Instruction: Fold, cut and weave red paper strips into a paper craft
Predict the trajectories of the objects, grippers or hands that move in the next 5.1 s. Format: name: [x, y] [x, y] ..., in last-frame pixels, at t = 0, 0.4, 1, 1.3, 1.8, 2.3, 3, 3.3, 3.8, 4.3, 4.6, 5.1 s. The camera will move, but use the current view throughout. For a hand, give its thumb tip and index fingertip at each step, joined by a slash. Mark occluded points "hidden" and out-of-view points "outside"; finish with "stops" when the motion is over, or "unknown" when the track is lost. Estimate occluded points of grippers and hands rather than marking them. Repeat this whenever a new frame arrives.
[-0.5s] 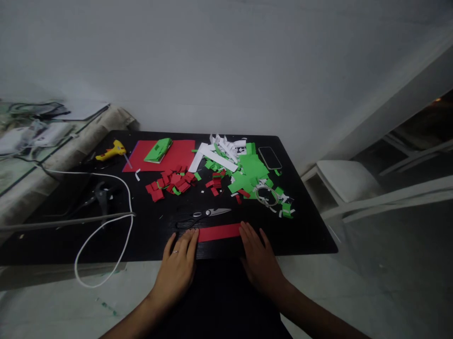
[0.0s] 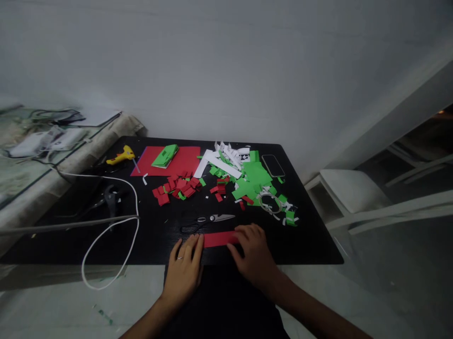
right hand: [230, 243]/[230, 237] [199, 242]/[198, 247] [212, 234]/[214, 243] [222, 233]/[224, 241] [242, 228]/[245, 238] [253, 226]/[255, 237] [207, 232]/[209, 238] [214, 229]/[216, 238] [244, 225]/[247, 235] [245, 225]/[252, 238] [231, 211]/[241, 230] [221, 208]/[230, 226]

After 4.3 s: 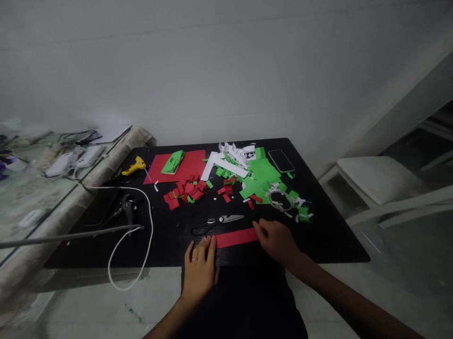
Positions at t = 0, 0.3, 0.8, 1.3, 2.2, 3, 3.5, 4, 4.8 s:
left hand: [214, 259]/[215, 237] [216, 259]/[217, 237] [216, 260]/[219, 237] [215, 260]/[220, 238] [264, 240]/[242, 244] [217, 242]/[200, 245] [221, 235]/[203, 244] stops
right hand: [255, 224]/[262, 237] [237, 211]/[249, 230] [228, 209]/[239, 226] [240, 218]/[258, 231] [250, 215]/[262, 234] [248, 218]/[263, 233] stops

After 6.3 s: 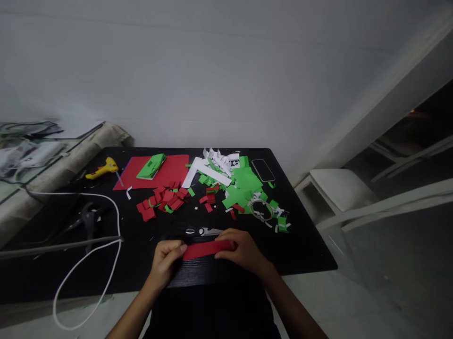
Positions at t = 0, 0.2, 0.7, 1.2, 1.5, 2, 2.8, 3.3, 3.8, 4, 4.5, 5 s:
folded red paper strip: [205, 250] [204, 248] [215, 184] [206, 152] [206, 159] [203, 155] [209, 170] [210, 169] [203, 167] [202, 168] [200, 155] [198, 176]
left hand: [183, 242]/[168, 260] [183, 240]/[167, 259] [187, 191]/[180, 203] [210, 149]/[210, 150] [209, 146]/[210, 150] [209, 150]/[205, 151] [210, 157]/[210, 154] [205, 146]/[215, 149] [207, 145]/[211, 151] [211, 148]/[211, 152] [212, 151]/[202, 149] [216, 157]/[216, 151]
right hand: [214, 260]/[213, 244] [217, 253]/[216, 242] [224, 193]/[222, 194] [208, 154]/[214, 145] [209, 151]/[211, 148] [207, 153]/[210, 154] [220, 145]/[219, 145] [219, 146]/[220, 148] [212, 152]/[220, 145] [213, 152]/[219, 147] [218, 147]/[216, 146] [222, 147]/[221, 148]

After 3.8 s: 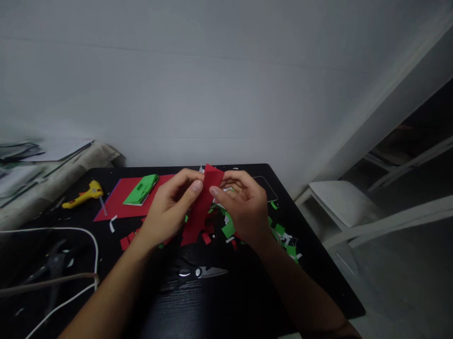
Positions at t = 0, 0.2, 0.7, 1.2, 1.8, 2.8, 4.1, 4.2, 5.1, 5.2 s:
folded red paper strip: [199, 208] [197, 211] [195, 193] [192, 223] [186, 224] [185, 223] [180, 238] [180, 238] [180, 230] [180, 230]
left hand: [203, 181]/[208, 184] [208, 184]/[208, 186] [209, 187]/[196, 184] [214, 195]/[214, 185] [214, 196]/[215, 200] [208, 190]/[206, 195] [207, 194]/[206, 198] stops
right hand: [210, 188]/[219, 178] [211, 189]/[217, 181] [217, 184]/[214, 180] [222, 183]/[221, 183] [221, 182]/[219, 185] [210, 195]/[209, 187] [209, 202]/[211, 193] stops

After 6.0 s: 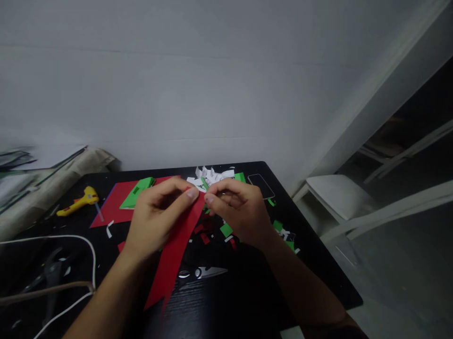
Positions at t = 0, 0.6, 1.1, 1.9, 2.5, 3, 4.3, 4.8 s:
folded red paper strip: [176, 245] [190, 231] [192, 236] [218, 171] [199, 192] [220, 209] [224, 233] [222, 248]
left hand: [198, 190]/[198, 199] [209, 197]/[209, 203] [217, 200]/[214, 207] [195, 195]/[188, 198] [177, 176]/[168, 157] [199, 186]/[196, 172] [203, 194]/[203, 208] [206, 202]/[205, 211]
right hand: [204, 198]/[206, 200] [214, 186]/[217, 190] [213, 188]/[217, 191] [267, 153]/[267, 159] [229, 182]/[227, 167] [201, 201]/[199, 200] [203, 205]/[205, 195] [205, 201]/[209, 200]

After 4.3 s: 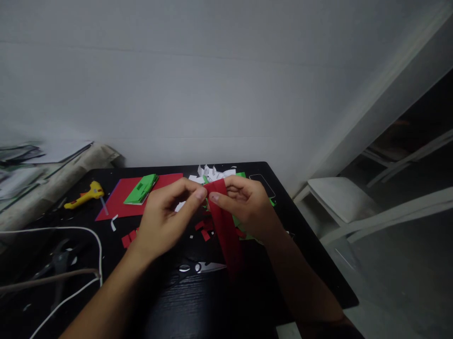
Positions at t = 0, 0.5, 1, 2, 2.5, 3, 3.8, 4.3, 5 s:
folded red paper strip: [224, 226] [221, 240] [223, 242] [227, 243] [227, 242] [227, 242] [224, 231] [218, 216] [214, 215]
left hand: [205, 190]/[205, 203] [208, 197]/[206, 206] [206, 195]/[206, 207] [213, 200]/[213, 207] [212, 199]/[213, 207] [211, 199]/[211, 207] [206, 190]/[204, 202] [198, 185]/[195, 195] [193, 181]/[191, 189]
right hand: [205, 199]/[207, 191] [207, 196]/[211, 196] [208, 192]/[212, 195] [212, 189]/[214, 195] [210, 192]/[213, 193] [210, 190]/[213, 192] [208, 185]/[210, 192] [199, 194]/[198, 199] [196, 194]/[191, 209]

